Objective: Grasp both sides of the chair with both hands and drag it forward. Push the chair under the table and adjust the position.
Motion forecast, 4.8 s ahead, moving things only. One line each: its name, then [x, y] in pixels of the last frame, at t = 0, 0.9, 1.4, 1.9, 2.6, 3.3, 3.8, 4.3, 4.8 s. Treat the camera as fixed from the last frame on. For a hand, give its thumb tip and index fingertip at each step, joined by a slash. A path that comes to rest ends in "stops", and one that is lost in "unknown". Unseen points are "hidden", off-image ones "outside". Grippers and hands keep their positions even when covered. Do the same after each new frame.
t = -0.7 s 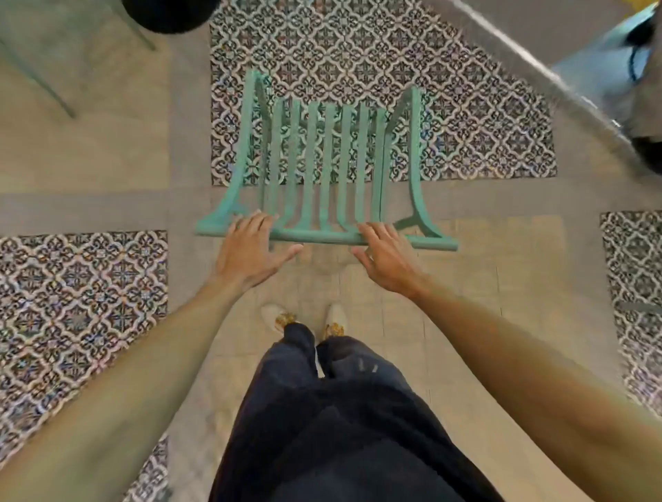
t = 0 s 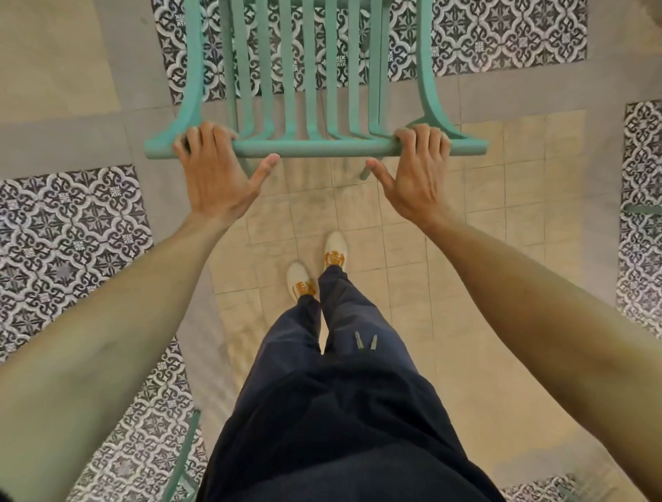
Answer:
green slatted armchair: [313, 88] [347, 67] outside outside outside outside outside outside outside
left hand: [270, 149]/[225, 145] [315, 133]/[267, 134] [371, 34]/[323, 47] outside outside outside outside outside outside
right hand: [373, 150]/[402, 142] [409, 121]/[438, 113] [467, 4]/outside outside outside outside outside outside outside

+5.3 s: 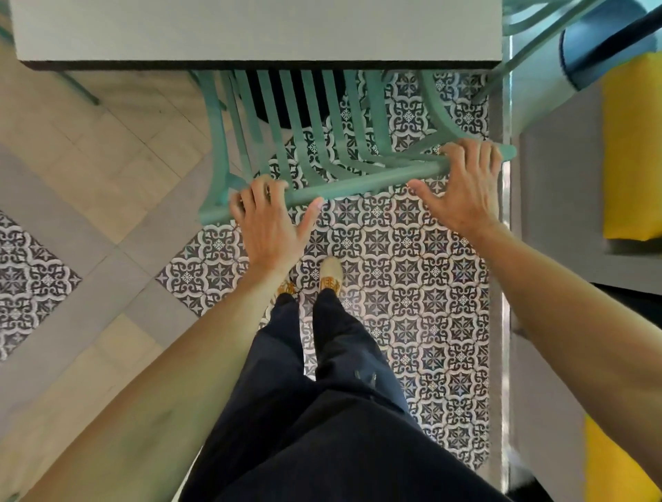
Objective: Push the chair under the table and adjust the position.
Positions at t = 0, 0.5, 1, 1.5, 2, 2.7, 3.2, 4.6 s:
green slatted armchair: [326, 135] [320, 135] [290, 146] [265, 149] [256, 147] [263, 144] [271, 139] [276, 130]
left hand: [314, 196]/[280, 192] [307, 196]/[275, 195] [265, 205]/[229, 201] [230, 206]/[195, 197] [199, 205]/[161, 188] [210, 203]/[170, 197] [217, 196]/[178, 191] [218, 188]/[180, 178]
right hand: [413, 177]/[448, 156] [409, 176]/[444, 167] [367, 198]/[405, 194] [333, 206]/[372, 205] [328, 212]/[369, 199] [341, 206]/[379, 196] [349, 196]/[385, 188] [349, 185]/[385, 173]

